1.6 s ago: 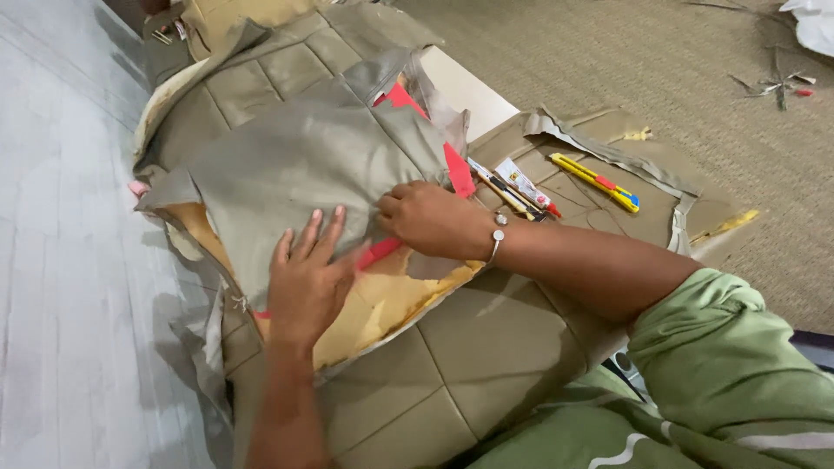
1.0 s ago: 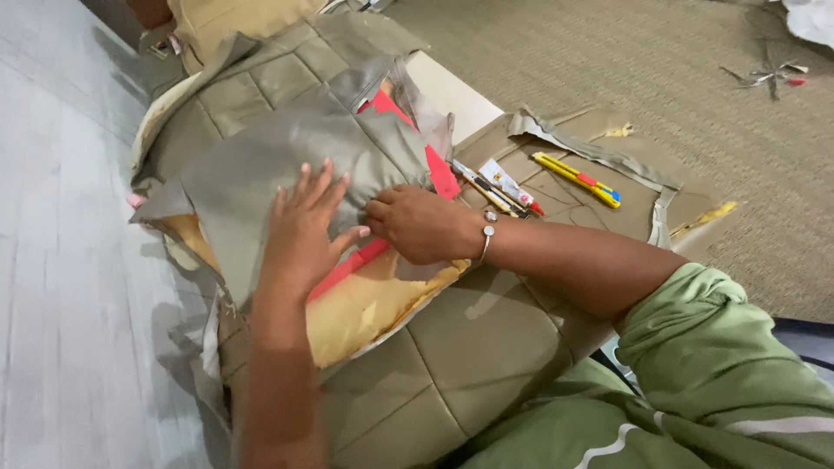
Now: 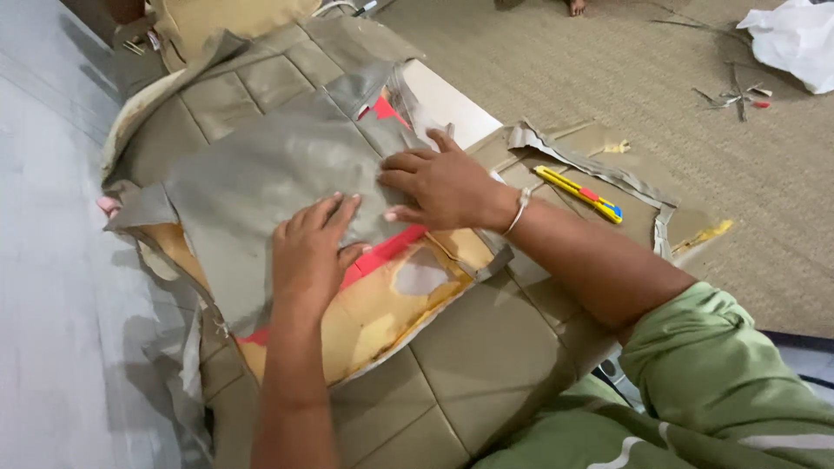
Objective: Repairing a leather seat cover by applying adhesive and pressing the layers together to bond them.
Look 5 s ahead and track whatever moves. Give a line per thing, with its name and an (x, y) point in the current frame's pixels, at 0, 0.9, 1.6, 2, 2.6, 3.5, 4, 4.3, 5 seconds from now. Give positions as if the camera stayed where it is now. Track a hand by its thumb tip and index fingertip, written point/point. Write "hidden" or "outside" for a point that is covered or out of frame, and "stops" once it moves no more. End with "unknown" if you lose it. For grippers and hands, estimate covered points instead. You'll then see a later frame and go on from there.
grey leather cover piece with foam backing: (302, 212) (296, 211) (297, 212) (298, 212) (294, 202) (291, 196) (283, 200) (288, 200) (291, 194)
left hand: (366, 252)/(356, 199) (371, 242)/(338, 185) (347, 243)/(342, 198) (360, 240)/(344, 193) (361, 237)/(345, 239) (334, 222)/(324, 232) (305, 279)/(285, 261) (266, 274)/(256, 294) (246, 235)/(235, 243)
right hand: (390, 219)/(378, 180) (379, 226)/(366, 176) (370, 267)/(340, 224) (421, 295)/(419, 286) (365, 222)/(374, 216) (356, 202)/(367, 201) (357, 196)/(370, 195) (359, 192)/(387, 189) (348, 195)/(340, 160)

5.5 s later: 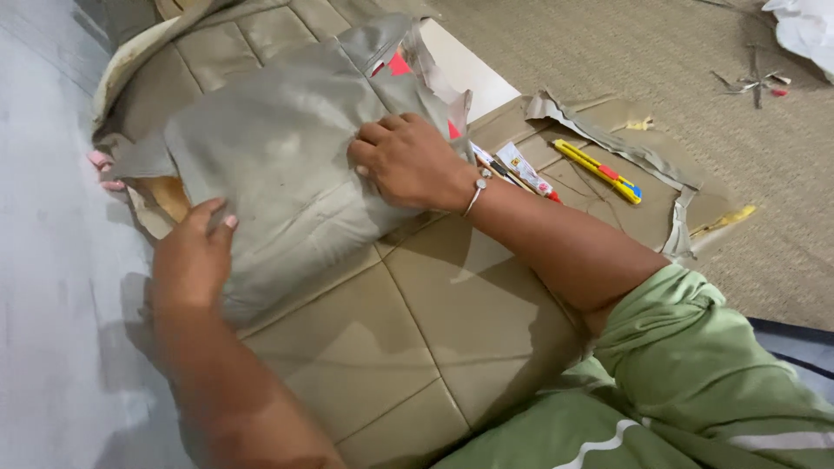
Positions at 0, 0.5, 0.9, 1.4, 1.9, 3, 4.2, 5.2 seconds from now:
grey leather cover piece with foam backing: (297, 156) (300, 154) (300, 157) (302, 164) (296, 171) (300, 184) (300, 185) (302, 174)
white glue tube with red nozzle: (525, 171) (525, 171) (525, 171) (525, 171) (525, 175) (377, 128) (398, 60) (473, 100)
left hand: (229, 219)/(221, 204) (341, 180)/(316, 177) (341, 179)/(319, 183) (332, 177)/(318, 183) (335, 178)/(322, 185) (373, 188)/(372, 175) (368, 221)/(363, 181) (319, 168)/(314, 207)
right hand: (359, 168)/(361, 153) (363, 161)/(364, 158) (397, 168)/(402, 151) (477, 132)/(513, 135) (510, 136)/(500, 147) (396, 73)/(377, 68) (370, 72)/(376, 63) (449, 101)/(454, 123)

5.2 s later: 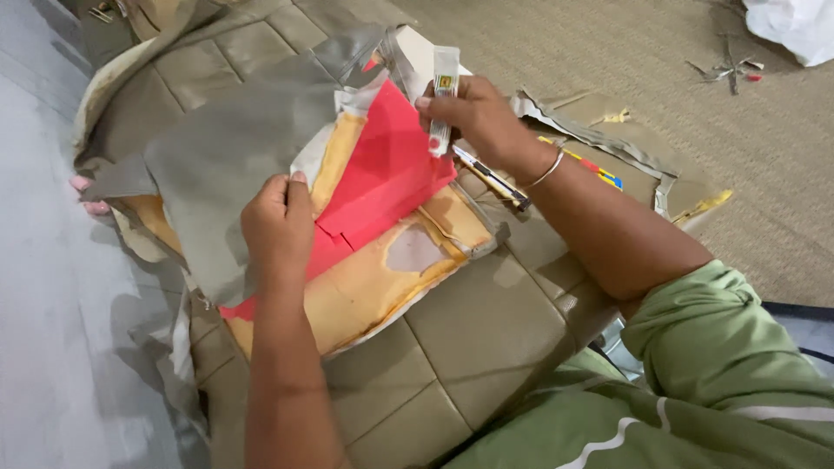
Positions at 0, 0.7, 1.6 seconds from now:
white glue tube with red nozzle: (443, 102) (471, 183) (471, 183)
yellow utility knife: (586, 164) (586, 164) (519, 134)
left hand: (297, 178)/(294, 217) (273, 195)/(265, 162) (279, 182)/(287, 166)
right hand: (419, 104)/(426, 125) (505, 103)/(533, 115) (506, 91)/(508, 87)

